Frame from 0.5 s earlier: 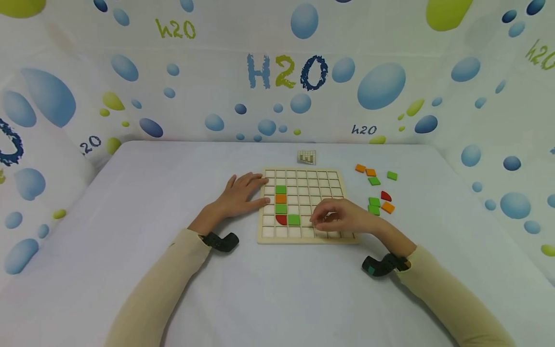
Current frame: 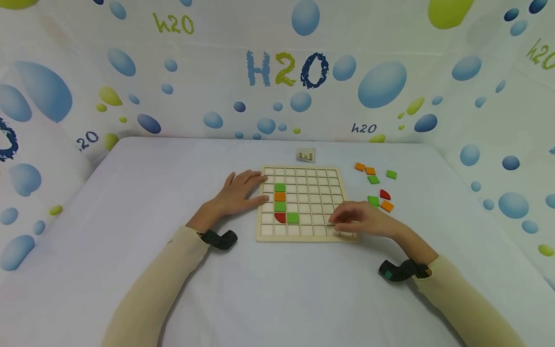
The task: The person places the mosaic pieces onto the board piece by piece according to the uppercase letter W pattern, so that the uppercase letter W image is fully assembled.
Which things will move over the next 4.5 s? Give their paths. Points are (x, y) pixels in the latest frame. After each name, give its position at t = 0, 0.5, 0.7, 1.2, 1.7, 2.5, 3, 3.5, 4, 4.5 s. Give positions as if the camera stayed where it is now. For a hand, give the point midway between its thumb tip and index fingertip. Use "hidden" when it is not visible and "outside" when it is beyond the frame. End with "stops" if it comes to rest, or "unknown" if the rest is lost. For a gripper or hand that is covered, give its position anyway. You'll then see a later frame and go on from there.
right hand: (326, 226) (343, 217) (351, 212) (363, 209) (375, 205) (379, 206) (379, 205) (379, 206) (378, 204) (371, 206)

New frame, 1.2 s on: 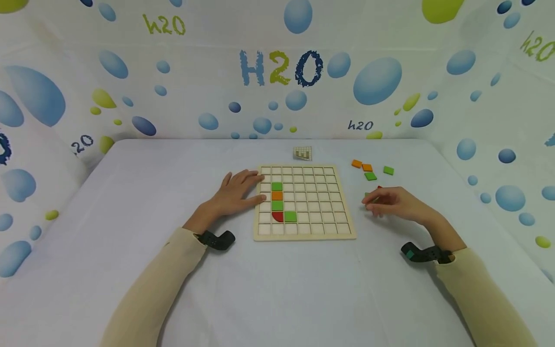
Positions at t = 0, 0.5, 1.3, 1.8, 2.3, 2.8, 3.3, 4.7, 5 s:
orange square mosaic tile: hidden hidden (385, 201) (384, 202) (383, 201) (383, 200) (375, 201) (346, 214) (339, 213)
right hand: (360, 207) (372, 202) (377, 202) (377, 202) (377, 203) (375, 201) (368, 203) (339, 216) (331, 215)

